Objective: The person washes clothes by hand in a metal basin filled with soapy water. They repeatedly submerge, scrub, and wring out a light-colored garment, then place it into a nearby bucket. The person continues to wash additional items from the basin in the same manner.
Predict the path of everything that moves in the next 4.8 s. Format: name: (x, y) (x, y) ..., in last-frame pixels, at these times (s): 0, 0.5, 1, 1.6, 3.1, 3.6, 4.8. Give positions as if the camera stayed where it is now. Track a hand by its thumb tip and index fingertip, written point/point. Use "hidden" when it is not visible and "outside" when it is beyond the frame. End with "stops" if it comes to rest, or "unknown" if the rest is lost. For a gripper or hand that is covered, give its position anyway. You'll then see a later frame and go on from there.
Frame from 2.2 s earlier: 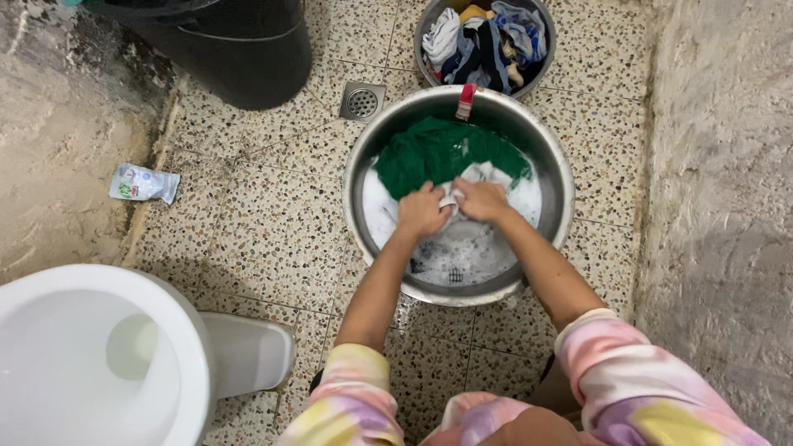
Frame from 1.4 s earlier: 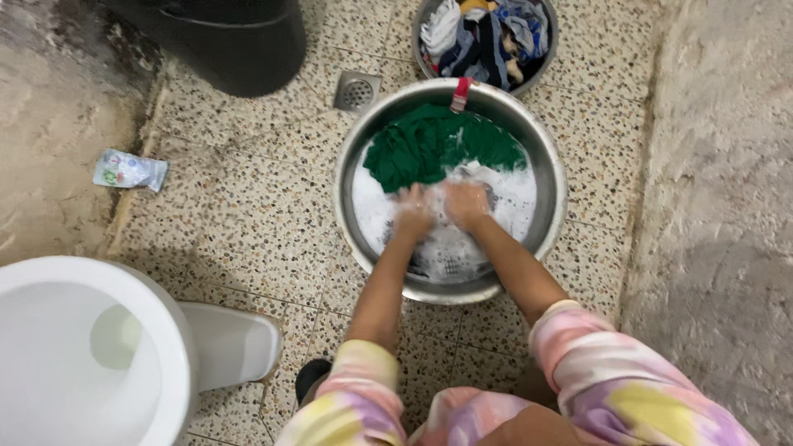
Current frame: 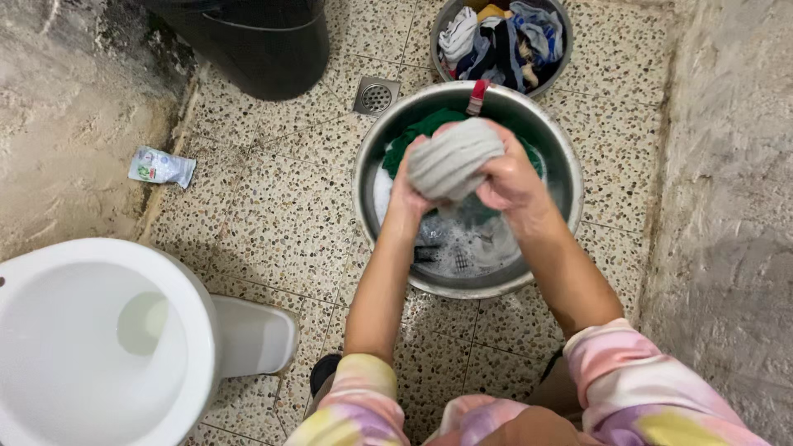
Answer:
light gray garment: (454, 159) (466, 156) (465, 165) (470, 171) (501, 16) stops
left hand: (428, 143)/(442, 138) (431, 150)/(464, 141) (415, 143)/(454, 154) (474, 156)/(454, 160) (448, 212)/(516, 318) (450, 238)/(516, 351) (474, 154)/(470, 148)
right hand: (465, 155)/(452, 127) (514, 124)/(469, 120) (482, 141)/(484, 137) (461, 137)/(458, 145) (486, 238)/(483, 233) (474, 241)/(474, 235) (481, 131)/(486, 120)

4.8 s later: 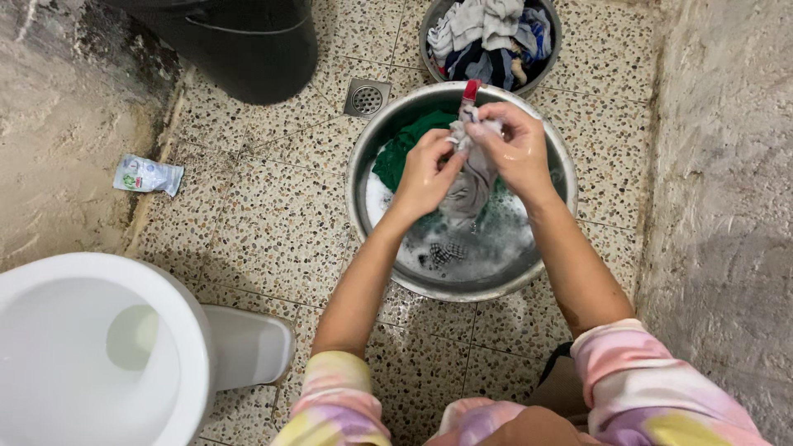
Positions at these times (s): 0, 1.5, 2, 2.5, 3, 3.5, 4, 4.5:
light gray garment with navy trim: (470, 171) (460, 190) (460, 193) (462, 163) (464, 179) (443, 179) (432, 193) (427, 179)
left hand: (465, 156)/(460, 150) (456, 209)/(456, 191) (460, 203)/(458, 195) (432, 148)/(450, 154) (457, 159)/(470, 164) (405, 142)/(418, 149) (389, 170)/(410, 176) (409, 165)/(431, 176)
right hand: (471, 132)/(475, 121) (469, 182)/(472, 172) (465, 183)/(471, 164) (482, 143)/(472, 139) (471, 130)/(480, 130) (524, 153)/(520, 157) (491, 169)/(475, 187) (469, 164)/(454, 164)

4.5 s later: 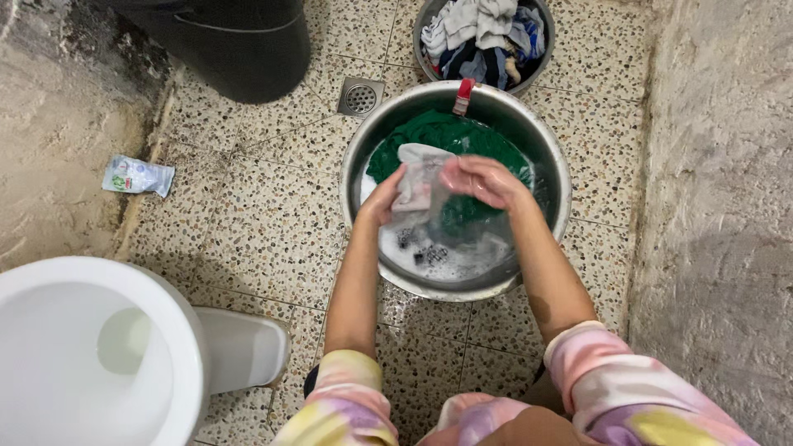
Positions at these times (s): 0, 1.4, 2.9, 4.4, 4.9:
light gray garment with navy trim: (423, 180) (476, 144) (473, 182) (436, 175) (442, 188)
left hand: (405, 166)/(426, 177) (452, 206)/(458, 195) (443, 209)/(446, 188) (403, 155)/(433, 145) (434, 163)/(442, 172)
right hand: (464, 165)/(449, 164) (508, 87)/(505, 77) (459, 188)/(470, 157) (449, 132)/(448, 126) (443, 155)/(442, 161)

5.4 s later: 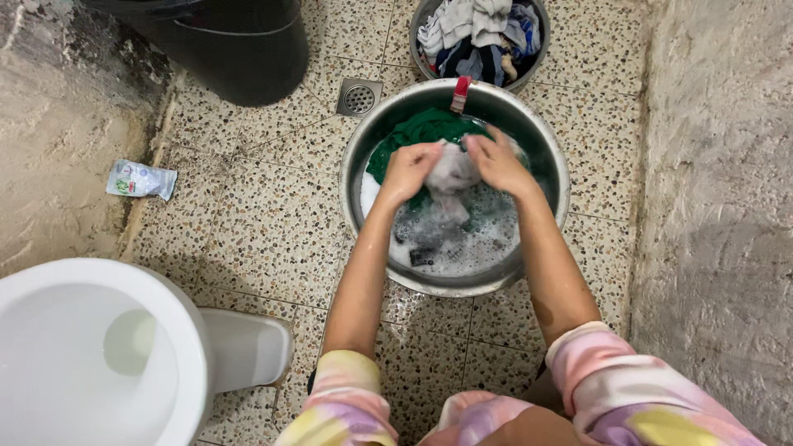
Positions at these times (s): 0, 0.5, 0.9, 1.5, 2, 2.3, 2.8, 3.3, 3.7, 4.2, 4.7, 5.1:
light gray garment with navy trim: (451, 176) (505, 148) (479, 174) (460, 205) (446, 190) (457, 172) (450, 183) (456, 179) (477, 150) (474, 149) (448, 216) (451, 209)
left hand: (439, 150)/(439, 151) (459, 206)/(455, 200) (414, 194)/(420, 185) (444, 242)/(445, 224) (445, 151)/(452, 167) (413, 149)/(437, 149) (439, 162)/(450, 175) (451, 154)/(460, 127) (442, 175)/(446, 169) (412, 133)/(424, 133) (440, 202)/(438, 192) (445, 226)/(439, 209)
right hand: (470, 143)/(465, 139) (574, 72)/(548, 81) (569, 115)/(564, 122) (454, 214)/(462, 178) (448, 228)/(459, 173) (500, 162)/(485, 143) (438, 171)/(447, 169) (482, 140)/(477, 139) (521, 104)/(519, 109) (552, 87)/(546, 92) (448, 203)/(453, 173) (442, 228)/(447, 211)

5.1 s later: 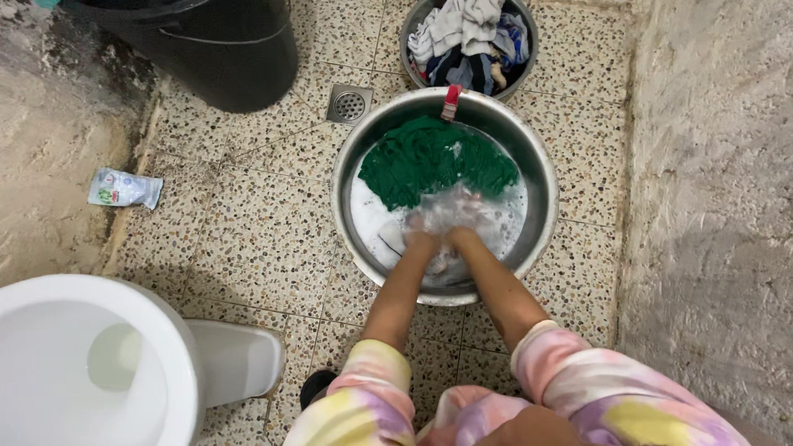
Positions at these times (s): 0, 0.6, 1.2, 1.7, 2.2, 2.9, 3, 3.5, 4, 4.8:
light gray garment with navy trim: (444, 221) (457, 209) (450, 190) (443, 197) (445, 189) (476, 171) (470, 183) (455, 216) (462, 204) (434, 179)
left hand: (439, 238)/(432, 220) (445, 213)/(444, 196) (417, 170)/(435, 173) (436, 174)/(446, 189) (446, 188)/(442, 163) (363, 184)/(373, 163) (369, 174)/(377, 155) (434, 247)/(441, 229) (450, 200)/(446, 208) (397, 166)/(422, 158)
right hand: (436, 240)/(440, 222) (465, 160)/(468, 166) (452, 172)/(452, 166) (435, 171)/(439, 180) (432, 152)/(431, 155) (625, 96)/(613, 105) (597, 113)/(592, 123) (447, 234)/(455, 215) (472, 200)/(478, 190) (446, 141)/(460, 144)

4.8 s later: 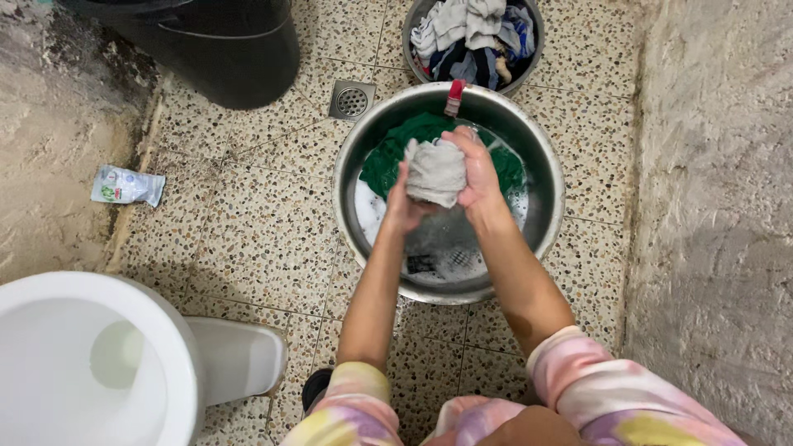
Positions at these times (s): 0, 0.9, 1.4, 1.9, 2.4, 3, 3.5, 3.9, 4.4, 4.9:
light gray garment with navy trim: (435, 172) (432, 177) (435, 178) (481, 156) (453, 212) (451, 207) (484, 165) (457, 174) (429, 185) (438, 188)
left hand: (398, 159)/(422, 152) (426, 158)/(430, 169) (437, 140)/(435, 143) (398, 197)/(396, 188) (412, 194)/(423, 188) (438, 219)/(432, 205) (486, 106)/(495, 110) (434, 107)/(450, 95) (394, 164)/(417, 153) (424, 170)/(436, 174)
right hand: (446, 133)/(460, 137) (447, 148)/(438, 165) (434, 170)/(435, 170) (618, 78)/(593, 97) (496, 183)/(488, 165) (451, 221)/(465, 202) (497, 196)/(501, 185) (499, 177)/(493, 172) (461, 145)/(445, 138) (432, 161)/(437, 179)

